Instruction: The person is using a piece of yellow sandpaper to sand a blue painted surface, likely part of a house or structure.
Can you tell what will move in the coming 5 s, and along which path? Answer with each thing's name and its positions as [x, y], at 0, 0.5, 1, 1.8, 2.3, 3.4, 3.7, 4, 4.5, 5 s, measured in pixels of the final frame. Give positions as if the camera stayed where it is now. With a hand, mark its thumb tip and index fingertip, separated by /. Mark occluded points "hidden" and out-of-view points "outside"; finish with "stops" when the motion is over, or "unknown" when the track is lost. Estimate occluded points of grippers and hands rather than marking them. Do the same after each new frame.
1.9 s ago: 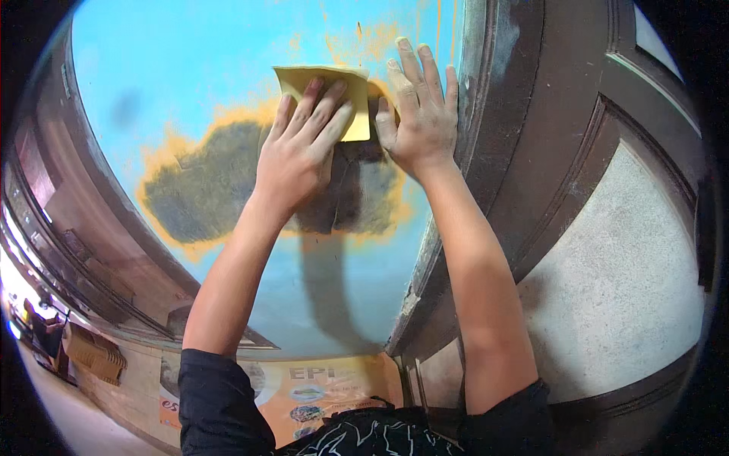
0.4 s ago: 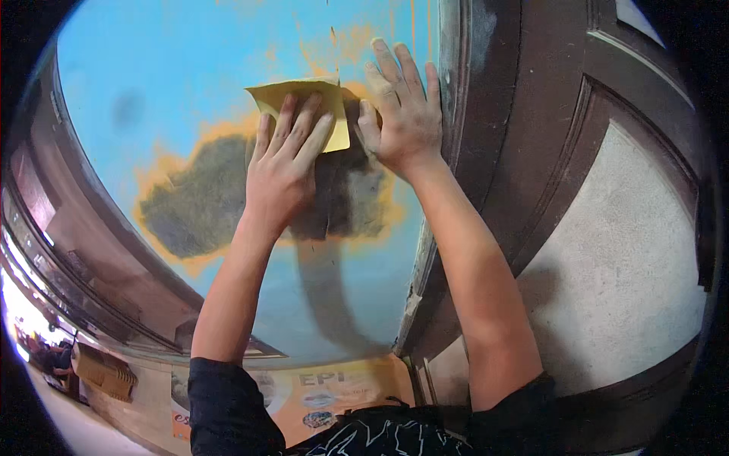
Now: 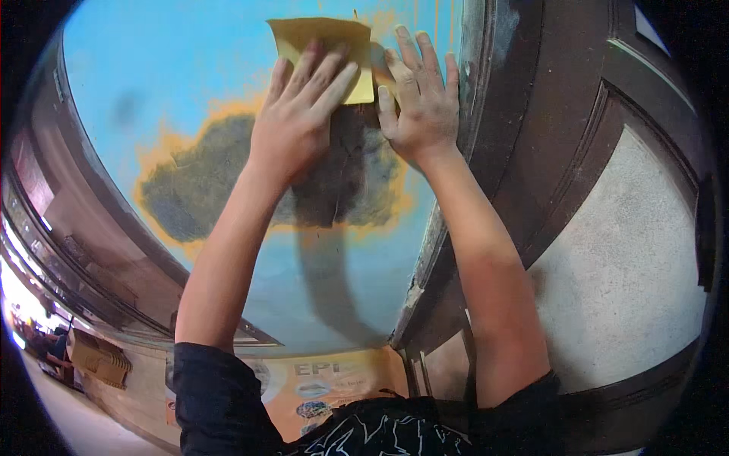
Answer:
yellow sandpaper sheet: [325, 60] [315, 76] [320, 82] [322, 45] [314, 48] [309, 57] [311, 92] [305, 60] [323, 61] [328, 59]
left hand: [320, 100]/[351, 64] [312, 119]/[342, 79] [317, 120]/[346, 84] [324, 91]/[352, 55] [315, 94]/[340, 57] [316, 93]/[340, 57] [314, 127]/[335, 93] [314, 105]/[337, 65] [330, 105]/[355, 66] [336, 105]/[362, 69]
right hand: [385, 89]/[390, 53] [378, 90]/[382, 53] [383, 95]/[386, 63] [386, 95]/[390, 61] [378, 96]/[382, 62] [383, 98]/[387, 64] [382, 98]/[384, 64] [379, 99]/[383, 66] [385, 99]/[390, 65] [380, 103]/[385, 67]

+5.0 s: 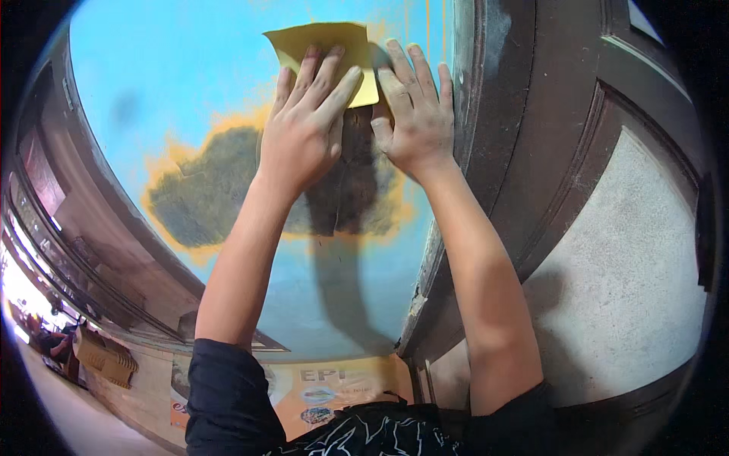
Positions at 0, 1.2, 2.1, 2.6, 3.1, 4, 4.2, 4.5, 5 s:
yellow sandpaper sheet: [325, 65] [319, 82] [318, 65] [317, 71] [320, 71] [331, 52] [324, 87] [326, 56] [327, 49]
left hand: [333, 110]/[357, 74] [311, 122]/[356, 85] [316, 109]/[353, 78] [314, 115]/[351, 80] [316, 111]/[343, 75] [315, 95]/[354, 58] [311, 125]/[344, 89] [317, 101]/[349, 68] [316, 94]/[349, 59]

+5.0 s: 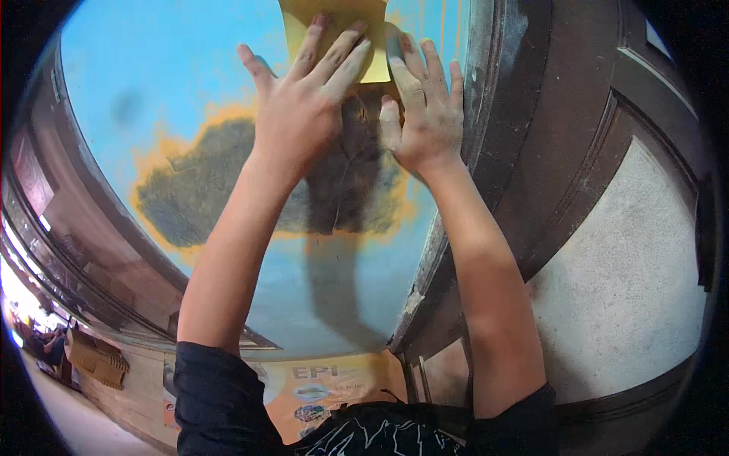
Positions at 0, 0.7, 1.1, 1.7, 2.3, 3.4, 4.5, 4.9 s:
yellow sandpaper sheet: [337, 35] [338, 68] [337, 47] [333, 69] [337, 93] [336, 96] [321, 83] [330, 60]
left hand: [323, 84]/[361, 47] [328, 109]/[363, 73] [329, 92]/[363, 56] [334, 113]/[362, 75] [329, 127]/[360, 92] [328, 129]/[359, 92] [318, 120]/[346, 82] [334, 102]/[353, 63]

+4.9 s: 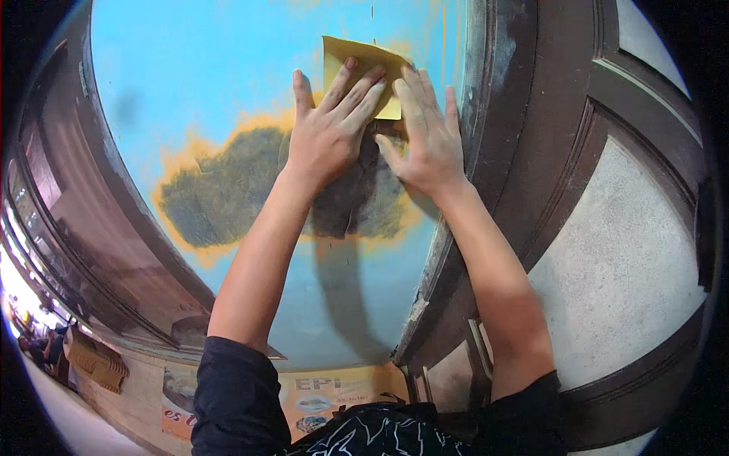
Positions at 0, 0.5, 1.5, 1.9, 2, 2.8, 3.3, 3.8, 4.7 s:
yellow sandpaper sheet: [362, 79] [368, 76] [418, 64] [428, 79] [432, 57] [433, 94] [438, 98] [459, 90] [483, 106]
left hand: [363, 113]/[379, 82] [325, 116]/[347, 84] [310, 69]/[306, 34] [325, 68]/[319, 35] [323, 70]/[318, 37] [312, 80]/[318, 46] [324, 80]/[334, 45] [354, 80]/[365, 46] [392, 88]/[404, 58]
right hand: [381, 137]/[397, 83] [374, 123]/[372, 75] [415, 101]/[404, 62] [425, 114]/[415, 76] [427, 99]/[415, 60] [427, 127]/[420, 89] [434, 132]/[426, 93] [455, 120]/[451, 85] [478, 130]/[475, 100]

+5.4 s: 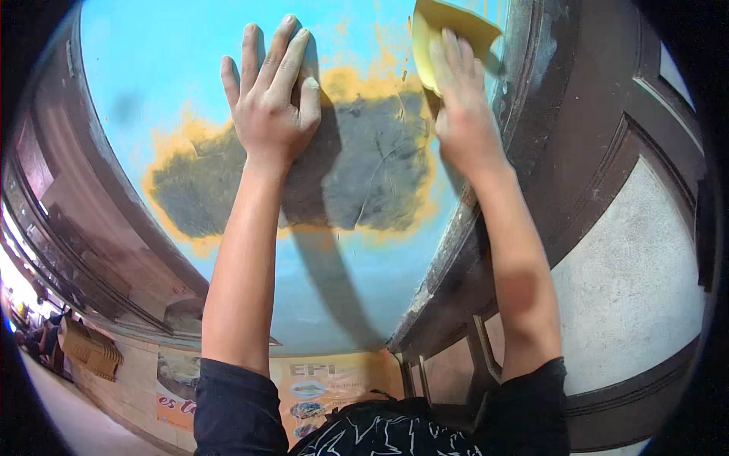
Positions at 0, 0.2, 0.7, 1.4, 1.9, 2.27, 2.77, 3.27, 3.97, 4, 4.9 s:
yellow sandpaper sheet: [451, 48] [460, 53] [481, 65] [254, 85] [247, 94] [251, 91] [250, 80] [257, 87] [256, 6] outside [249, 75]
left hand: [301, 72]/[308, 31] [316, 69]/[324, 29] [345, 66]/[358, 29] [133, 122]/[124, 88] [130, 126]/[120, 91] [130, 126]/[121, 89] [132, 125]/[123, 88] [130, 125]/[122, 89] [143, 109]/[136, 80] [144, 107]/[137, 79] [135, 119]/[127, 86]
right hand: [446, 98]/[435, 48] [458, 101]/[446, 53] [476, 103]/[471, 61] [267, 135]/[233, 85] [261, 142]/[227, 91] [265, 140]/[230, 87] [270, 129]/[231, 76] [268, 136]/[235, 82] [275, 96]/[238, 40] [278, 82]/[239, 26] [253, 129]/[230, 74]

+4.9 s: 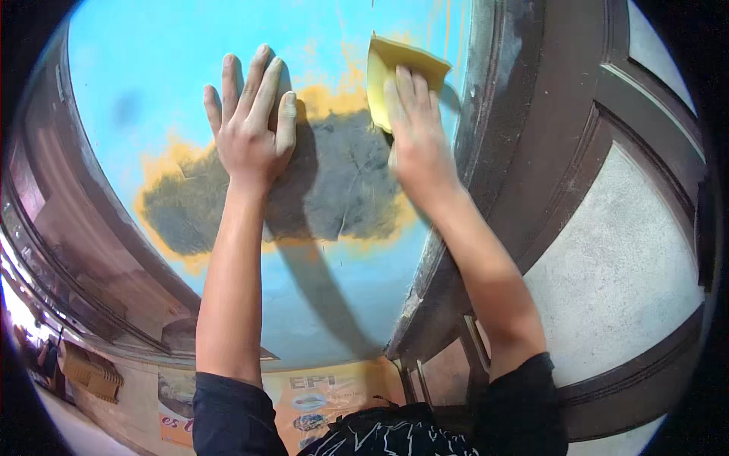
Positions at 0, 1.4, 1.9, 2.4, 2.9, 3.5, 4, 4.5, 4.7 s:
yellow sandpaper sheet: [403, 83] [401, 91] [399, 110] [400, 96] [400, 107] [390, 86] [398, 83] [400, 84] [402, 41]
left hand: [280, 92]/[277, 59] [274, 95]/[276, 61] [272, 97]/[273, 62] [274, 98]/[274, 62] [273, 99]/[273, 62] [270, 99]/[269, 63] stops
right hand: [396, 122]/[389, 79] [402, 129]/[389, 85] [398, 144]/[387, 103] [399, 136]/[387, 94] [398, 142]/[384, 100] [389, 121]/[377, 78] [397, 124]/[383, 80] [397, 128]/[383, 83] [406, 102]/[382, 49]

